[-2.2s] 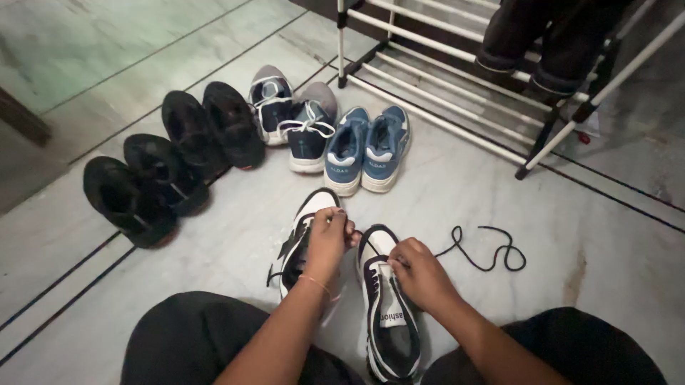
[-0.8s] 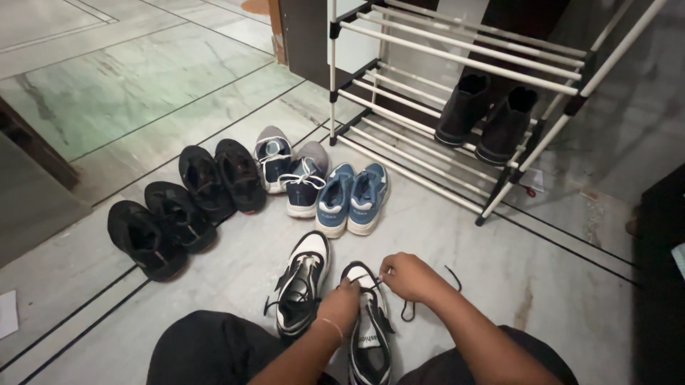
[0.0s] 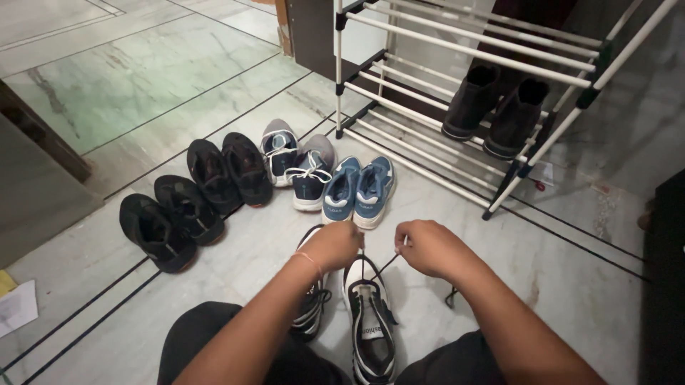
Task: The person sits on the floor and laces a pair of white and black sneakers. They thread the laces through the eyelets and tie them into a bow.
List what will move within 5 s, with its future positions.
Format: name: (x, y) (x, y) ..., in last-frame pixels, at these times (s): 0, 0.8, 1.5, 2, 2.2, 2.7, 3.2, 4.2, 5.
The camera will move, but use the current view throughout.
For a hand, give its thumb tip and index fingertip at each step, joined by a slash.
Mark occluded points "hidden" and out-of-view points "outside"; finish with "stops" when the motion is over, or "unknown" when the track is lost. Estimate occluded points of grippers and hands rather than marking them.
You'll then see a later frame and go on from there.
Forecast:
black shoelace: (383, 266) (375, 244) (379, 206) (352, 189) (351, 186) (368, 204) (391, 175) (386, 123) (384, 275)
left hand: (361, 238)/(358, 246) (348, 218)/(353, 201) (364, 203)/(370, 215) (300, 191)/(310, 194) (290, 187)/(299, 189) (366, 150)/(376, 142) (381, 111)/(376, 101) (401, 48)/outside (315, 121)/(322, 105)
right hand: (399, 251)/(402, 248) (412, 234)/(411, 231) (418, 221)/(415, 213) (513, 195)/(512, 195) (541, 190)/(530, 182) (439, 193)/(424, 186) (488, 85)/(476, 77) (428, 58)/(417, 46) (475, 160)/(485, 142)

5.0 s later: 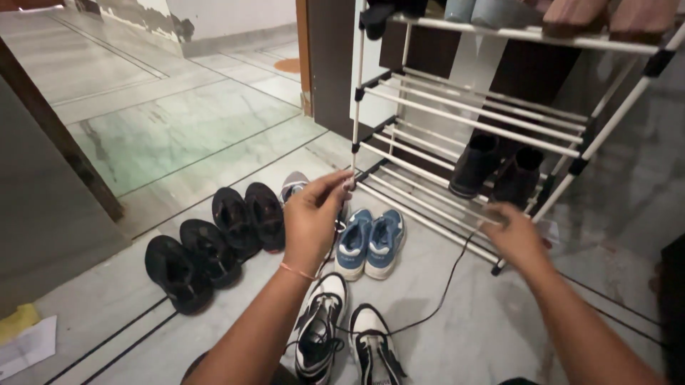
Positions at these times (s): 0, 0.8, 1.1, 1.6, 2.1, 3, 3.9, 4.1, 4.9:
white and black sneaker: (372, 349) (374, 354) (375, 360) (377, 365) (377, 364) (372, 363) (373, 371) (375, 374) (378, 375)
black shoelace: (396, 329) (411, 316) (405, 320) (401, 325) (399, 325) (402, 324) (399, 325) (404, 325) (407, 329)
left hand: (343, 188)/(348, 175) (365, 342)/(368, 332) (363, 327)/(365, 320) (361, 331)/(360, 329) (346, 340)/(347, 345) (359, 344)/(363, 333) (370, 361)/(363, 316) (362, 355)/(356, 316) (368, 351)/(360, 322)
right hand: (480, 223)/(488, 207) (376, 372)/(381, 337) (385, 358)/(389, 342) (388, 355)/(390, 346) (388, 355)/(390, 346) (379, 360)/(378, 340) (376, 362)/(369, 345) (371, 357)/(368, 342) (375, 353)/(369, 341)

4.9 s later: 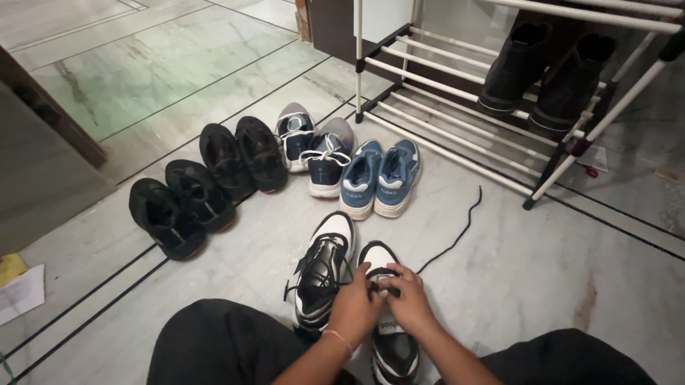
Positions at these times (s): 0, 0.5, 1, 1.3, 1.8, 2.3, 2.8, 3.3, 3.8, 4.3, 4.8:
left hand: (377, 293)/(368, 263) (384, 304)/(382, 277) (379, 292)/(379, 275) (378, 290)/(380, 278) (378, 292)/(380, 279) (375, 289)/(377, 278) (372, 292)/(368, 270) (373, 290)/(367, 270) (365, 281)/(369, 278) (351, 272)/(353, 268) (358, 286)/(360, 282)

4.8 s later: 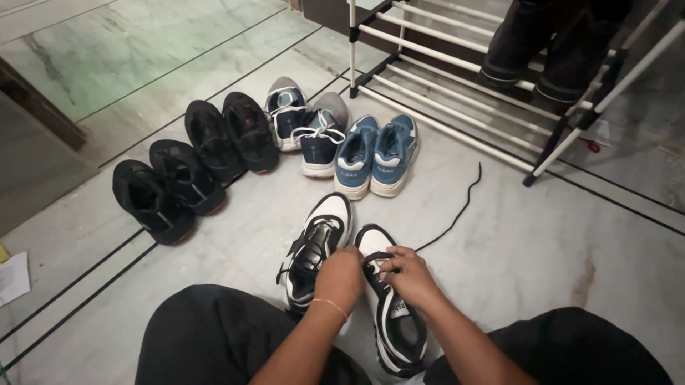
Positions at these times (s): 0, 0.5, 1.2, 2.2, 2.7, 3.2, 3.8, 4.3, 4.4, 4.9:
black shoelace: (421, 248) (421, 249) (422, 248) (423, 246) (426, 248) (393, 257) (420, 271) (419, 251) (411, 259) (412, 265)
left hand: (354, 265)/(357, 260) (358, 263)/(359, 267) (358, 271)/(362, 267) (393, 291)/(371, 283) (361, 279)/(366, 270) (378, 279)/(361, 242) (380, 277)/(352, 238) (379, 283)/(354, 249) (379, 282)/(354, 249) (378, 273)/(354, 245)
right hand: (383, 278)/(383, 271) (383, 278)/(381, 274) (383, 278)/(381, 273) (389, 270)/(382, 263) (386, 280)/(383, 271) (406, 251)/(408, 247) (448, 257)/(450, 260) (389, 273)/(394, 270) (394, 268)/(400, 265) (427, 331)/(426, 327)

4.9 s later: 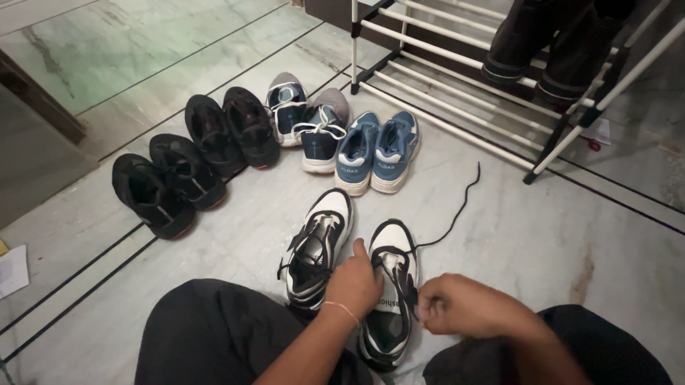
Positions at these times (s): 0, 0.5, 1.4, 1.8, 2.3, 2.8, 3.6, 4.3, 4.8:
white and black sneaker: (389, 295) (385, 286) (389, 286) (384, 285) (384, 285) (390, 275) (392, 280) stops
black shoelace: (414, 262) (415, 277) (424, 262) (441, 260) (431, 256) (419, 243) (414, 264) stops
left hand: (380, 270)/(356, 242) (375, 265)/(356, 240) (416, 283)/(418, 274) (446, 302)/(457, 284) (368, 260)/(352, 266) (391, 249)/(396, 217) (390, 264)/(393, 254) (395, 268)/(397, 256) (391, 260)/(394, 254)
right hand: (429, 328)/(428, 324) (420, 248)/(420, 227) (428, 254)/(430, 249) (465, 242)/(445, 235) (496, 234)/(491, 228) (402, 259)/(396, 236) (412, 255)/(410, 252) (409, 256)/(408, 251) (404, 257)/(404, 254)

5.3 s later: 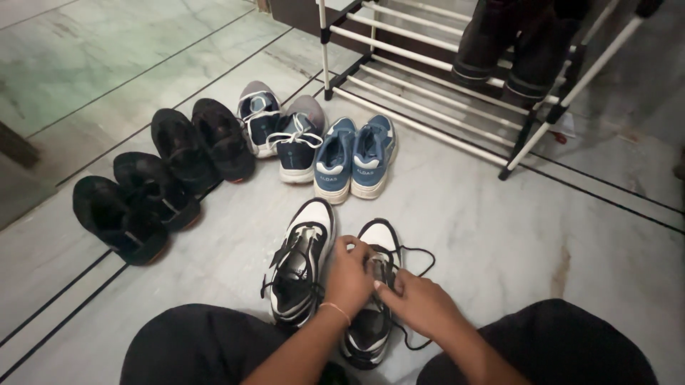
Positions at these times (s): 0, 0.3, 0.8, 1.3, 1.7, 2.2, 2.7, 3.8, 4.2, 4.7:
white and black sneaker: (375, 293) (377, 293) (383, 294) (397, 282) (403, 284) (403, 279) stops
black shoelace: (407, 267) (398, 265) (389, 261) (366, 242) (381, 246) (423, 259) (417, 248) (412, 269) (400, 268) (400, 267)
left hand: (372, 265)/(370, 257) (363, 244)/(361, 240) (366, 263)/(345, 253) (257, 211)/(267, 227) (302, 217)/(313, 231) (386, 278)/(388, 271) (352, 231)/(343, 234) (395, 264)/(381, 250) (380, 255)/(380, 250) (378, 259)/(378, 252)
right hand: (378, 289)/(399, 294) (386, 299)/(397, 297) (398, 292)/(411, 295) (416, 277)/(431, 253) (416, 277)/(432, 244) (448, 239)/(433, 238) (470, 236)/(461, 226) (407, 247)/(401, 242) (398, 251)/(397, 247) (395, 249)/(393, 243)

